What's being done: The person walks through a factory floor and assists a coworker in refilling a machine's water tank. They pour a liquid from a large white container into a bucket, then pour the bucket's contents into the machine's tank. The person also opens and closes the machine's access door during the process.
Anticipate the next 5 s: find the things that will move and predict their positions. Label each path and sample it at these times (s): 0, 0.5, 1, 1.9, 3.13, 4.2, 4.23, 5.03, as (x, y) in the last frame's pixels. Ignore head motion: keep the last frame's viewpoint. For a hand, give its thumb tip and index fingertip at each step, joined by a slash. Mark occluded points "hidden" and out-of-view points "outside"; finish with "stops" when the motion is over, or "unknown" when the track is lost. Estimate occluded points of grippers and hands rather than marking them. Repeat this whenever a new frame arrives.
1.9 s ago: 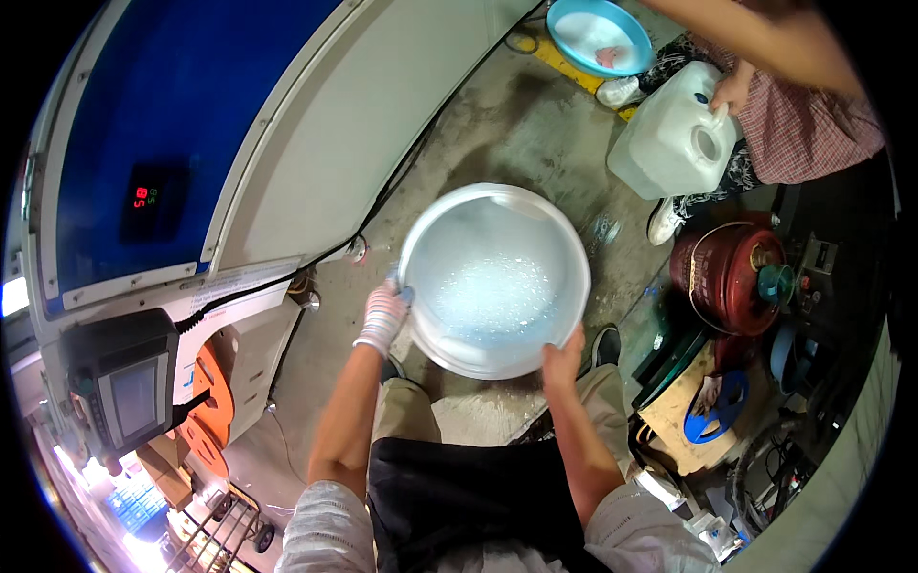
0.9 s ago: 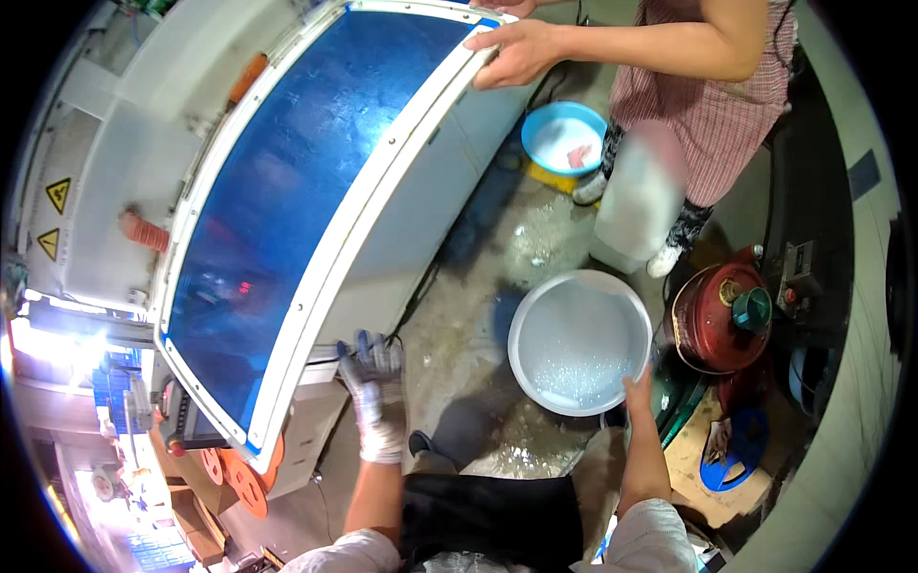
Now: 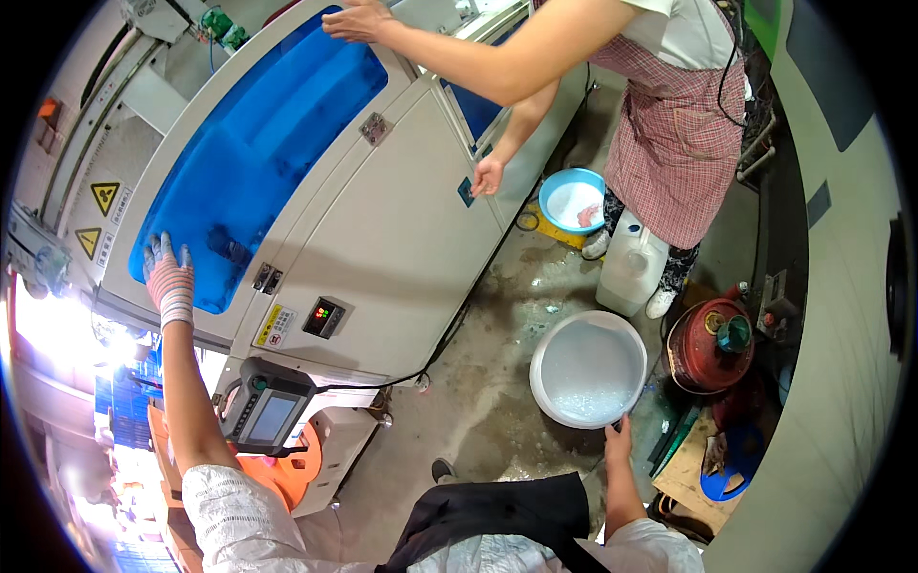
white plastic bucket: (588, 370) (584, 367) (585, 367) (589, 367) (649, 378) (673, 403) (675, 404) (647, 414)
grey machine cabinet door: (387, 251) (387, 251) (387, 251) (443, 275) (477, 331) (483, 419) (482, 419) (457, 467)
left hand: (181, 247)/(160, 230) (185, 254)/(163, 231) (186, 257)/(163, 230) (388, 229)/(372, 199) (432, 321)/(428, 316) (405, 393)/(407, 402) (405, 395)/(407, 403) (412, 475)/(406, 475)
right hand: (608, 426)/(624, 412) (598, 429)/(611, 415) (601, 432)/(613, 420) (589, 428)/(586, 433) (664, 426)/(672, 424) (698, 425)/(706, 422) (697, 427)/(706, 423) (646, 463)/(654, 465)

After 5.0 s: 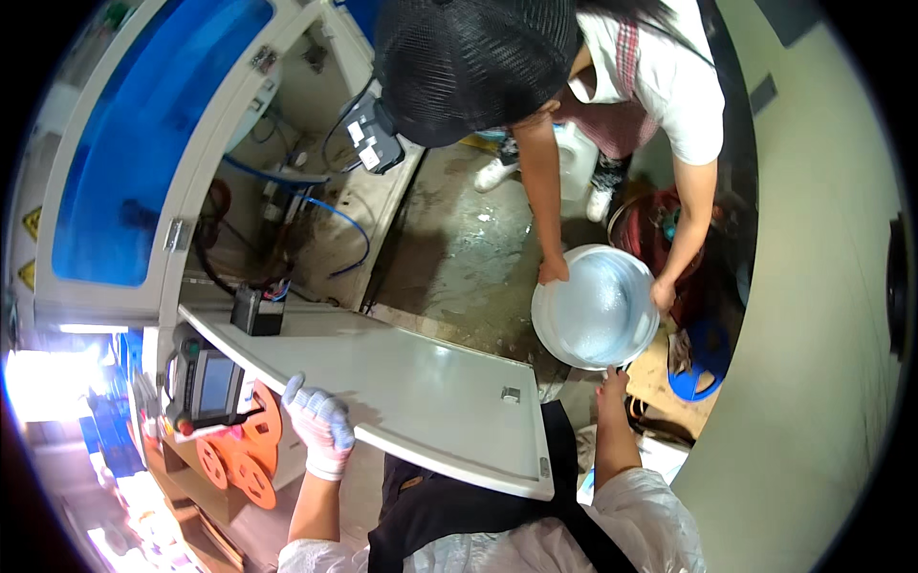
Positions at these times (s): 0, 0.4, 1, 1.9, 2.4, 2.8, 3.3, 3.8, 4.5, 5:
white plastic bucket: (595, 308) (321, 220) stops
grey machine cabinet door: (402, 394) (369, 397) (377, 395) (394, 365) (371, 390) (391, 377) (363, 367) (332, 362) (345, 353) (334, 352)
left hand: (348, 409)/(341, 410) (356, 403)/(348, 413) (352, 392)/(349, 400) (356, 364)/(348, 364) (343, 415)/(324, 381) (360, 390)/(333, 362) (414, 346)/(393, 312) (421, 348)/(406, 324) (443, 320)/(430, 306) (431, 319)/(416, 304)
right hand: (607, 366)/(616, 368) (599, 347)/(606, 343) (557, 319)/(559, 314) (498, 323)/(502, 316) (508, 371)/(509, 355) (527, 258)/(532, 255) (567, 269)/(568, 268) (531, 274)/(531, 271) (522, 290)/(523, 286) (529, 300)/(530, 298)

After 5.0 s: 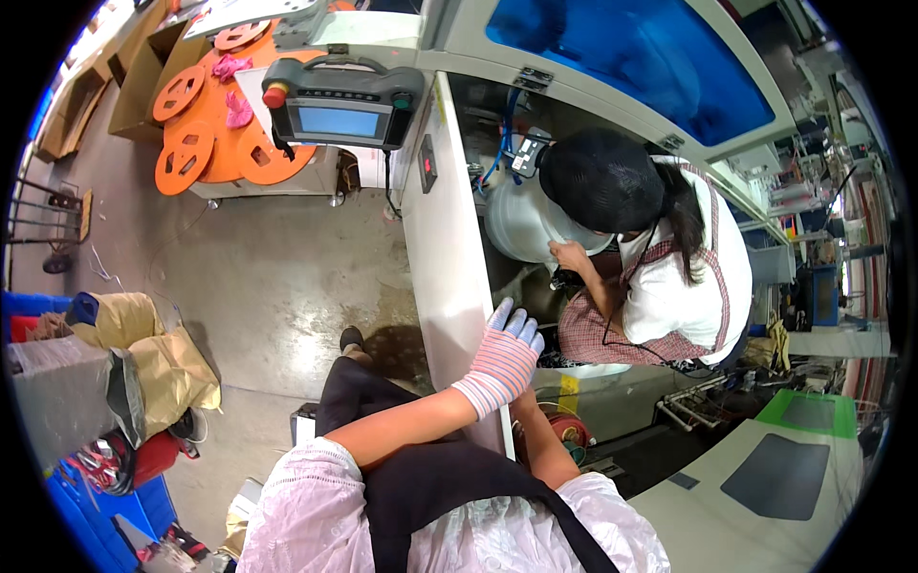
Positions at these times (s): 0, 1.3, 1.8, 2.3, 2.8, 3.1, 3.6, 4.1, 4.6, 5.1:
grey machine cabinet door: (450, 265) (462, 271) (461, 267) (459, 264) (454, 262) (454, 263) (478, 274) (493, 249) (488, 274) (485, 272)
left hand: (527, 352)/(531, 335) (528, 338)/(531, 321) (522, 339)/(525, 322) (521, 337)/(520, 321) (520, 333)/(521, 317) (521, 331)/(521, 319) (545, 317)/(543, 308) (569, 348)/(579, 333) (495, 231)/(520, 208) (483, 231)/(515, 210)
right hand: (499, 377)/(498, 375) (508, 380)/(508, 378) (509, 386)/(509, 383) (507, 389)/(508, 386) (505, 392)/(505, 390) (506, 390)/(506, 387) (573, 395)/(570, 381) (566, 393)/(584, 386) (569, 407)/(587, 399) (564, 407)/(583, 399)

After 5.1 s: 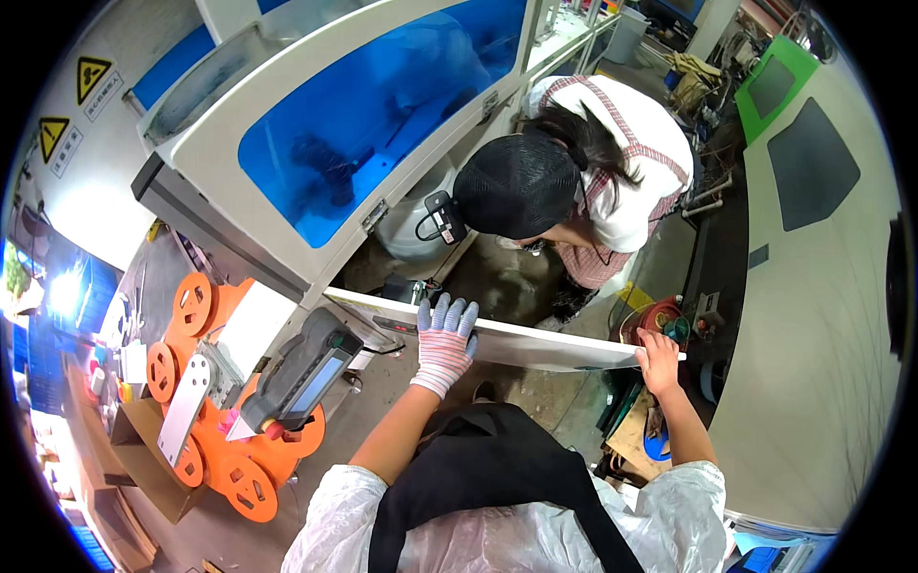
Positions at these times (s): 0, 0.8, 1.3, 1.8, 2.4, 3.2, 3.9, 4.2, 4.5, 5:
hinged machine cover with blue window: (373, 115) (373, 115) (373, 115) (373, 115) (373, 115) (394, 106) (477, 214) (437, 223) (427, 215) (427, 215)
grey machine cabinet door: (502, 344) (503, 329) (499, 271) (455, 255) (440, 232) (467, 243) stops
left hand: (475, 337)/(474, 305) (472, 329)/(472, 293) (469, 301)/(465, 263) (395, 470)/(369, 448) (383, 468)/(363, 456) (228, 118)/(196, 127) (494, 389)/(489, 373) (438, 409)/(435, 396) (449, 389)/(445, 377) (525, 307)/(523, 308)
right hand: (637, 351)/(642, 331) (635, 331)/(645, 311) (560, 259)/(579, 251) (499, 195)/(499, 202) (454, 174)/(455, 177) (433, 69)/(436, 77) (504, 306)/(495, 303) (442, 289)/(429, 296) (475, 336)/(469, 342) (593, 385)/(587, 389)

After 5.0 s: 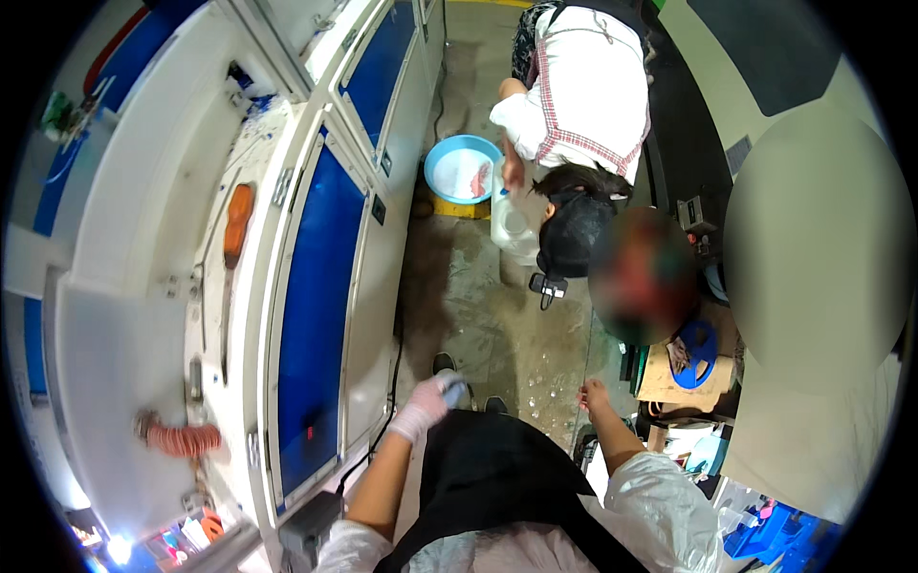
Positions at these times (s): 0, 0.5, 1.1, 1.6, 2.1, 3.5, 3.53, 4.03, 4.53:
large white plastic jug: (516, 222) (516, 222) (605, 87) outside outside hidden hidden hidden hidden
left hand: (462, 386)/(462, 380) (500, 224)/(504, 225) (530, 133)/(531, 129) (426, 10)/outside (112, 168)/(205, 60) (116, 244)/(140, 152) (114, 245)/(131, 159) (116, 255)/(155, 157) (97, 293)/(109, 213)
right hand: (585, 379)/(581, 382) (595, 302)/(589, 310) (632, 172)/(614, 164) (682, 125)/(644, 110) (741, 398)/(693, 141) unknown

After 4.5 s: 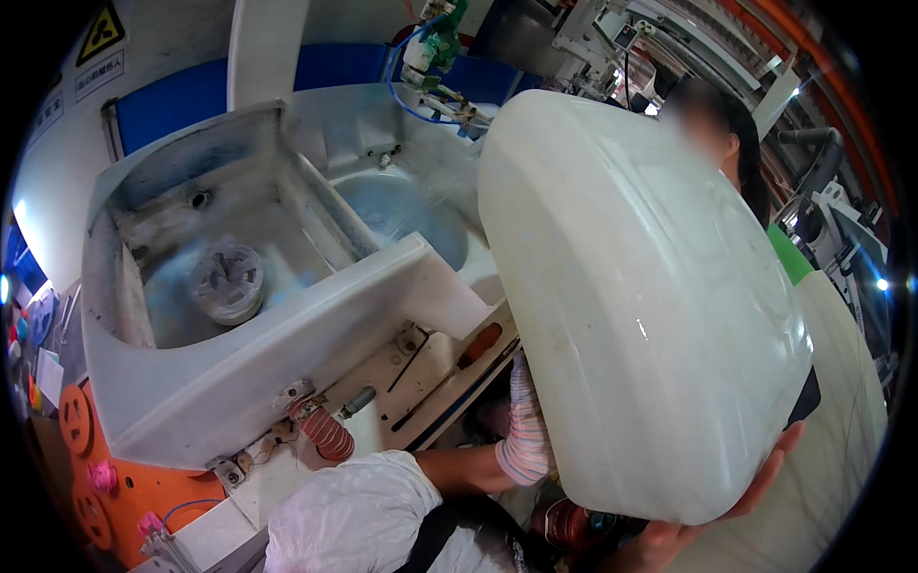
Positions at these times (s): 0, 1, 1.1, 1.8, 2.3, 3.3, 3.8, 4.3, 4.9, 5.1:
large white plastic jug: (643, 301) (658, 325) (659, 327) (669, 333) (673, 332) (683, 328) (681, 315) (676, 295) (665, 264) (653, 257)
left hand: (523, 354)/(577, 341) (516, 374)/(563, 348) (517, 373)/(564, 347) (524, 380)/(570, 351) (504, 366)/(569, 341) (546, 357)/(597, 330) (531, 347)/(599, 323) (527, 339)/(611, 314) (537, 334)/(608, 301) (540, 315)/(616, 298)

